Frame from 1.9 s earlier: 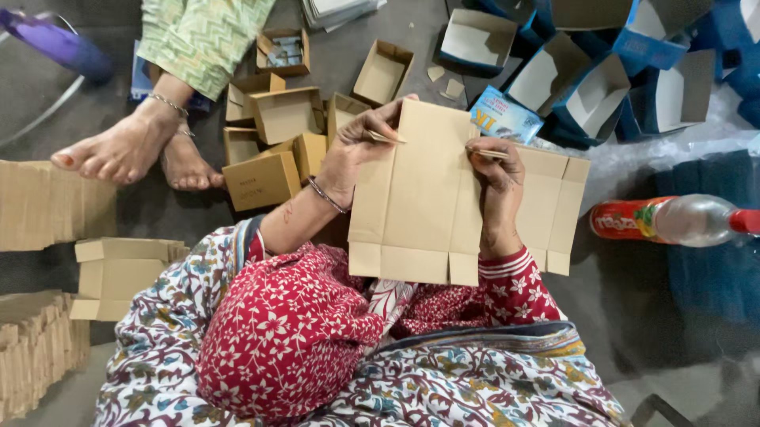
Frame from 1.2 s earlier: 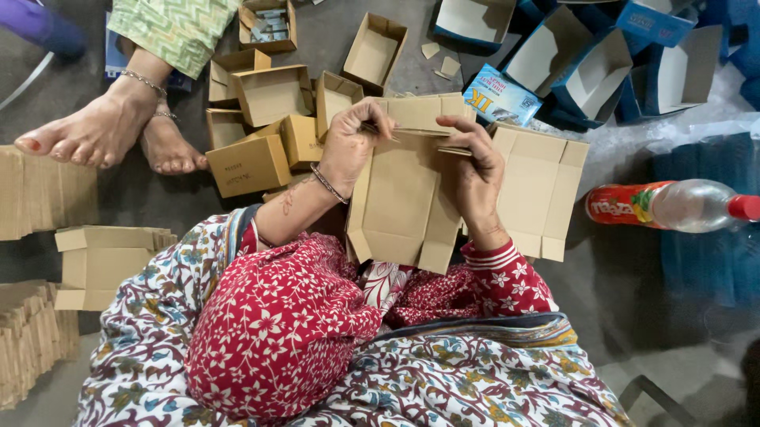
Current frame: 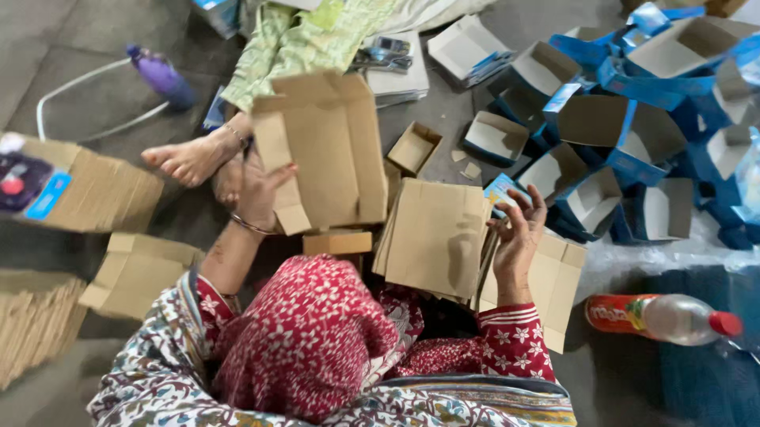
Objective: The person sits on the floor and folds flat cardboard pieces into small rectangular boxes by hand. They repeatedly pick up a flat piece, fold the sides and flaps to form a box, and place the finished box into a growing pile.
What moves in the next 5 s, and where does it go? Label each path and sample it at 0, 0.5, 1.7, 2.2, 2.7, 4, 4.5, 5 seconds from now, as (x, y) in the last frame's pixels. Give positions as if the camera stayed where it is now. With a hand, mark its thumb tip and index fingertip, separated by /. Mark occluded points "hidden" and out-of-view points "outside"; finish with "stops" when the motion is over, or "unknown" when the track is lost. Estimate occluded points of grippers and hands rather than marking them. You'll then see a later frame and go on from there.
brown creased cardboard box blank: (321, 152) (86, 259) (126, 276) stops
brown creased cardboard box blank: (437, 237) (437, 237) (437, 237) (423, 236) (427, 233) (451, 206) (485, 204) (438, 218)
left hand: (293, 169)/(281, 136) (67, 264)/(27, 255) (373, 219)/(383, 202) (388, 231)/(393, 214) (391, 225)/(394, 205) (403, 210)/(408, 171) (429, 226)/(441, 180) (426, 186)/(426, 178)
right hand: (515, 207)/(531, 186) (525, 197)/(538, 182) (464, 235)/(475, 213) (462, 244)/(473, 222) (466, 241)/(473, 220) (472, 239)/(487, 213) (484, 246)/(524, 225) (478, 238)/(491, 206)

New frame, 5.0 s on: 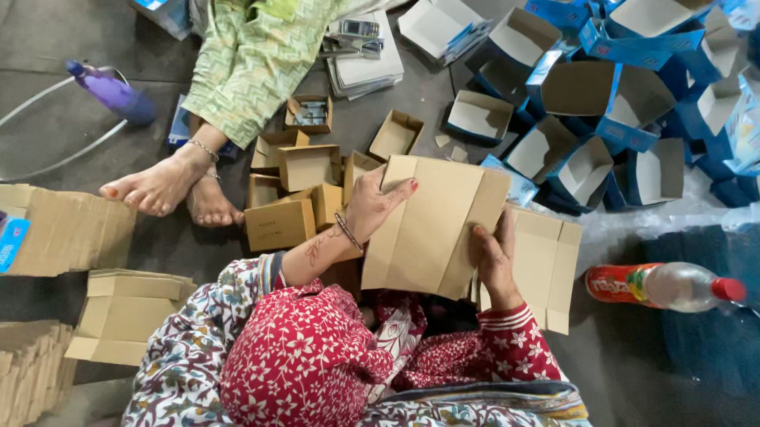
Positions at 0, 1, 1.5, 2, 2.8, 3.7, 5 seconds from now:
brown creased cardboard box blank: (433, 228) (425, 274) (485, 178) (432, 204) (430, 247) (413, 277) (309, 210)
left hand: (417, 185)/(416, 175) (411, 218)/(409, 219) (423, 240)/(420, 189) (381, 191)/(387, 173) (406, 201)/(408, 176) (387, 233)/(408, 213) (292, 208)/(280, 185)
right hand: (479, 229)/(489, 192) (483, 236)/(483, 228) (517, 218)/(511, 215) (496, 225)/(485, 203) (478, 227)/(483, 213) (449, 250)/(444, 238) (525, 212)/(530, 187)

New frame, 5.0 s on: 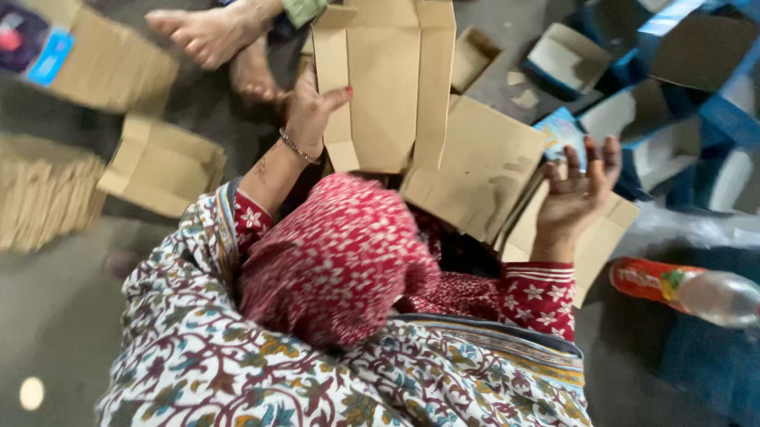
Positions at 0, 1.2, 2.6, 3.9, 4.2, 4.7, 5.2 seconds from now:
brown creased cardboard box blank: (384, 85) (155, 165) (135, 157) stops
brown creased cardboard box blank: (477, 166) (477, 166) (457, 164) (486, 154) (469, 177) (465, 178) (456, 195)
left hand: (350, 92)/(343, 63) (86, 172)/(60, 180) (417, 142)/(424, 110) (476, 99)/(496, 76) (476, 103)/(484, 100) (466, 113)/(475, 91) (463, 127)/(464, 122)
right hand: (600, 166)/(613, 142) (584, 160)/(597, 141) (504, 178)/(523, 154) (518, 181)/(558, 151) (524, 186)/(555, 152) (536, 180)/(545, 171) (534, 177)/(541, 161)

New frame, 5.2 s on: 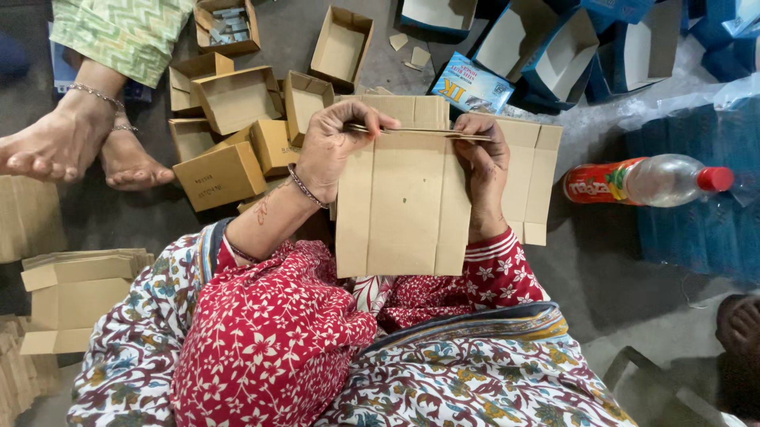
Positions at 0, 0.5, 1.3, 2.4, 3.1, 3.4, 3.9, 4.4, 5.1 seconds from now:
brown creased cardboard box blank: (404, 199) (463, 63) (422, 141) (408, 184) (391, 197) (389, 180) (291, 122) (178, 208) (27, 323)
left hand: (379, 132)/(377, 130) (386, 136)/(383, 83) (361, 107)/(368, 91) (369, 144)/(360, 139) (373, 155)/(394, 124) (383, 142)/(376, 79) (273, 123)/(257, 94) unknown
right hand: (469, 145)/(468, 128) (507, 117)/(496, 105) (496, 129)/(472, 96) (454, 155)/(463, 134) (424, 167)/(409, 146) (440, 158)/(434, 125) (487, 115)/(505, 78) (500, 101)/(509, 71) (469, 126)/(482, 97)

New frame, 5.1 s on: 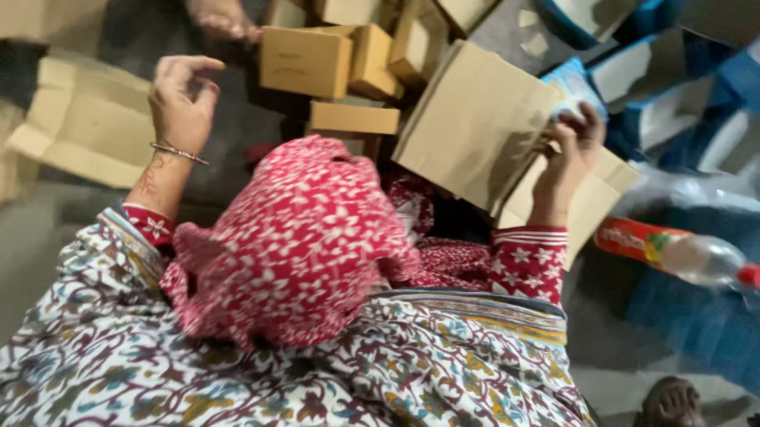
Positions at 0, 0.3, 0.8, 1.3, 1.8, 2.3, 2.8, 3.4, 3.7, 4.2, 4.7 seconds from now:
brown creased cardboard box blank: (475, 125) (475, 125) (474, 120) (474, 122) (543, 117) (647, 105) (615, 103) (616, 160) (549, 159) (554, 156) (539, 155)
left hand: (207, 88)/(211, 67) (407, 97)/(422, 79) (418, 100)/(430, 66) (428, 89)/(426, 56) (459, 51)/(463, 29) (471, 126)/(526, 62) (484, 62)/(485, 51) (466, 106)/(495, 75) (451, 96)/(475, 63) (471, 86)/(494, 52) (478, 95)/(502, 67)
right hand: (559, 127)/(584, 105) (516, 125)/(535, 108) (493, 136)/(515, 108) (493, 128)/(519, 98) (533, 118)/(549, 94) (523, 122)/(543, 102) (521, 142)/(540, 107) (550, 138)/(533, 103) (594, 132)/(587, 82) (615, 164)/(737, 157) (538, 133)/(562, 99)

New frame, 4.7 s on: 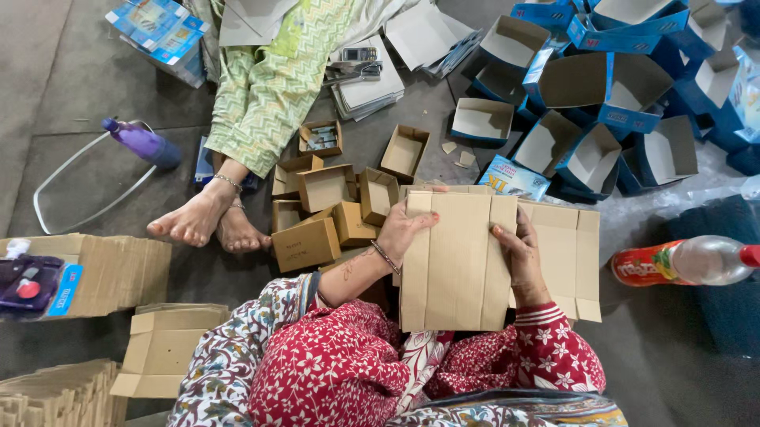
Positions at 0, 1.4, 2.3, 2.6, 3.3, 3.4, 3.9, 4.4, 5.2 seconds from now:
brown creased cardboard box blank: (457, 261) (449, 268) (452, 182) (443, 165) (448, 261) (445, 262) (445, 270) (428, 286) (433, 274)
left hand: (437, 221)/(444, 196) (427, 220)/(431, 201) (418, 234)/(422, 222) (382, 192)/(387, 189) (421, 216)/(424, 215) (420, 215)/(426, 212) (422, 225)/(423, 209) (405, 236)/(408, 223) (423, 238)/(440, 195)
right hand: (498, 226)/(503, 195) (486, 225)/(490, 210) (482, 226)/(474, 218) (439, 255)/(430, 240) (491, 245)/(505, 212) (488, 243)/(498, 221) (486, 239)/(489, 227) (470, 246)/(467, 239) (463, 252)/(445, 237)

